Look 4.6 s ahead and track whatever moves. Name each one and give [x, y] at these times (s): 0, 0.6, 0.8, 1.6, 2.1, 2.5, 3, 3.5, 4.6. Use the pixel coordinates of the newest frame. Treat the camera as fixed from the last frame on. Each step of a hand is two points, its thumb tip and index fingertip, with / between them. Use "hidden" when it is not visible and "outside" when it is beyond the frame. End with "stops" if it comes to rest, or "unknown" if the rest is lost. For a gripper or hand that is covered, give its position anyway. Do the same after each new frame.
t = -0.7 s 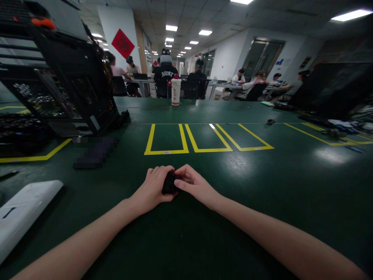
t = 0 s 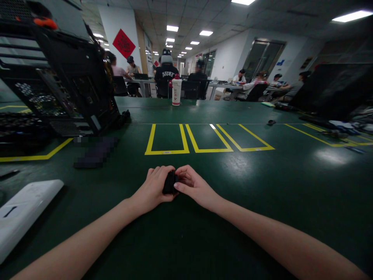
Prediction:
left hand: [174, 193]/[176, 173] [176, 193]/[178, 172] [178, 193]/[179, 170] [178, 200]/[180, 172] [176, 199]/[179, 172] [175, 197]/[178, 172] [175, 197]/[179, 171] [173, 195]/[179, 172] [173, 193]/[178, 170]

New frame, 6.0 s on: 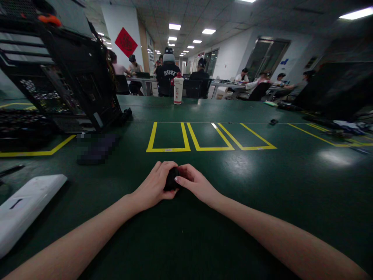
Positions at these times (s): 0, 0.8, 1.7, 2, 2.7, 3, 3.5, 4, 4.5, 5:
right hand: [177, 180]/[176, 172] [178, 178]/[177, 173] [176, 184]/[177, 173] [178, 178]/[178, 173] [177, 180]/[177, 171] [177, 187]/[178, 173] [176, 186]/[177, 173] [177, 180]/[176, 172] [177, 180]/[178, 172] [177, 183]/[178, 174]

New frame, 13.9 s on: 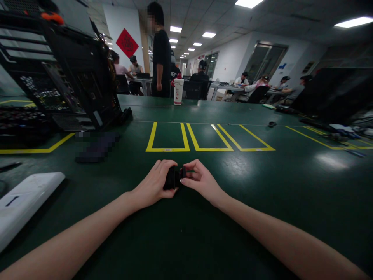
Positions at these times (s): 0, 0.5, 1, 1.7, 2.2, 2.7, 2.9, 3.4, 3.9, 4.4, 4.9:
right hand: [182, 182]/[184, 170] [177, 178]/[175, 171] [178, 180]/[176, 172] [179, 177]/[178, 175] [177, 184]/[175, 176] [177, 183]/[175, 176] [178, 180]/[175, 176] [179, 182]/[175, 175] [178, 181]/[176, 176] [179, 177]/[175, 174] [178, 177]/[177, 170]

